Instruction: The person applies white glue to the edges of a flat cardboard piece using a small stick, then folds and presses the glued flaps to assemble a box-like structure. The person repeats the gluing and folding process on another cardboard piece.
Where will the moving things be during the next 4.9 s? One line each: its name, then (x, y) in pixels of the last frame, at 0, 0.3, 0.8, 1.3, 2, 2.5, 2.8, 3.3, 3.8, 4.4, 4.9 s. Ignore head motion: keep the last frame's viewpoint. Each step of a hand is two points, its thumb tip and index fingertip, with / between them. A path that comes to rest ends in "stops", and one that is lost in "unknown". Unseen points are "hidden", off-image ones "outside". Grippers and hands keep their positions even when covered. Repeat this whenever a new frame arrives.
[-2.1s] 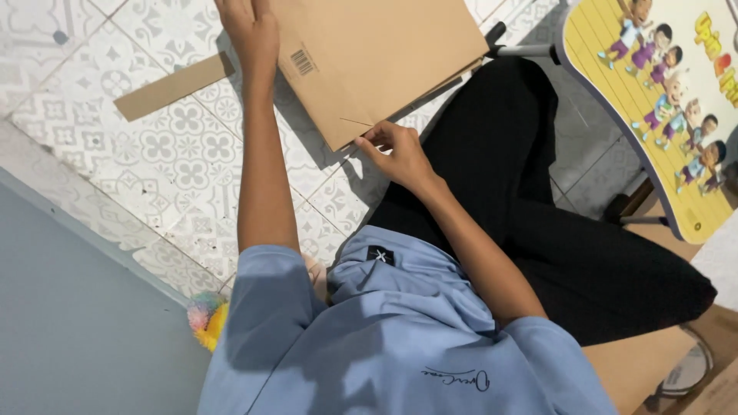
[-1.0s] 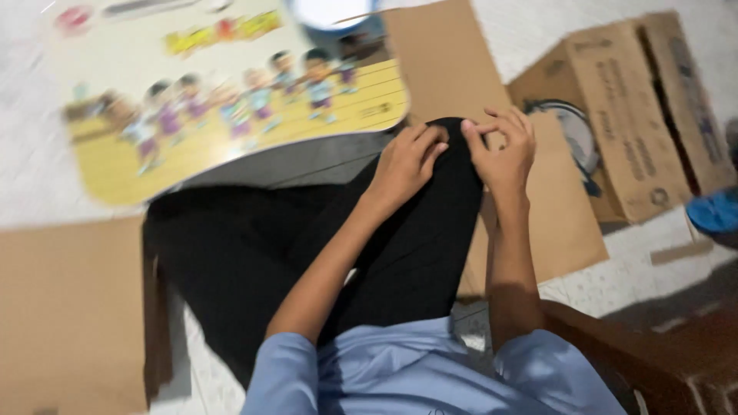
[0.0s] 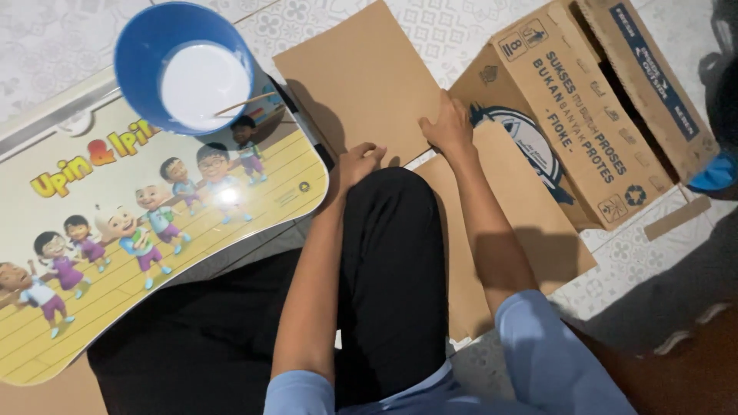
brown paper bag: (360, 85) (361, 92) (363, 82) (273, 142) outside outside outside outside outside outside outside
small wooden glue stick: (243, 104) (243, 104) (243, 104) (243, 104) (243, 104) (243, 104) (243, 104) (243, 104) (243, 104) (243, 104) (171, 56)
left hand: (380, 151)/(372, 147) (376, 150)/(370, 148) (381, 134)/(379, 140) (200, 222)/(198, 160) outside (12, 279)/outside (43, 284)/outside (72, 269)/(25, 263) (77, 281)/(4, 273) (39, 224)/outside (34, 222)/outside
right hand: (422, 120)/(442, 92) (426, 117)/(441, 92) (436, 113)/(441, 87) (421, 172)/(421, 183) outside (103, 254)/(63, 211) (97, 221)/(96, 221) (80, 242)/(62, 223) (28, 234)/outside (87, 75)/(54, 59) (191, 59)/(190, 36)

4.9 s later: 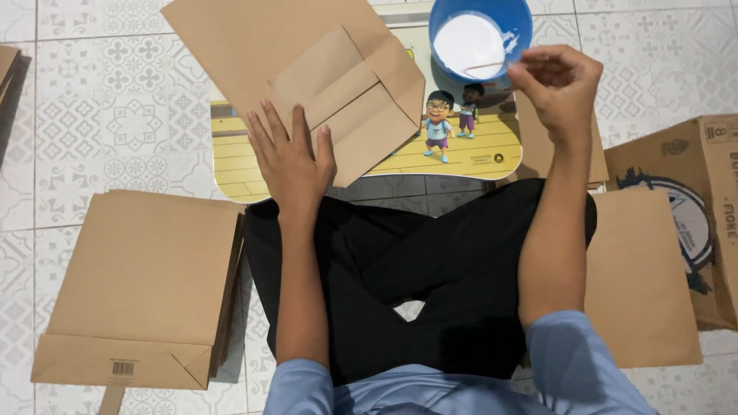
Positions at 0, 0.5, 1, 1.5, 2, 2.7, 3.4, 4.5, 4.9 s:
small wooden glue stick: (494, 63) (481, 42) (518, 27) (496, 36) (523, 30) (484, 42) (518, 33) (511, 38) (496, 43)
right hand: (507, 72)/(522, 56) (484, 36)/(490, 27) (552, 17)/(556, 25) (524, 26)/(534, 29) (541, 26)/(551, 27) (500, 36)/(512, 33) (536, 30)/(545, 27) (532, 35)/(546, 32) (522, 37)/(541, 33)

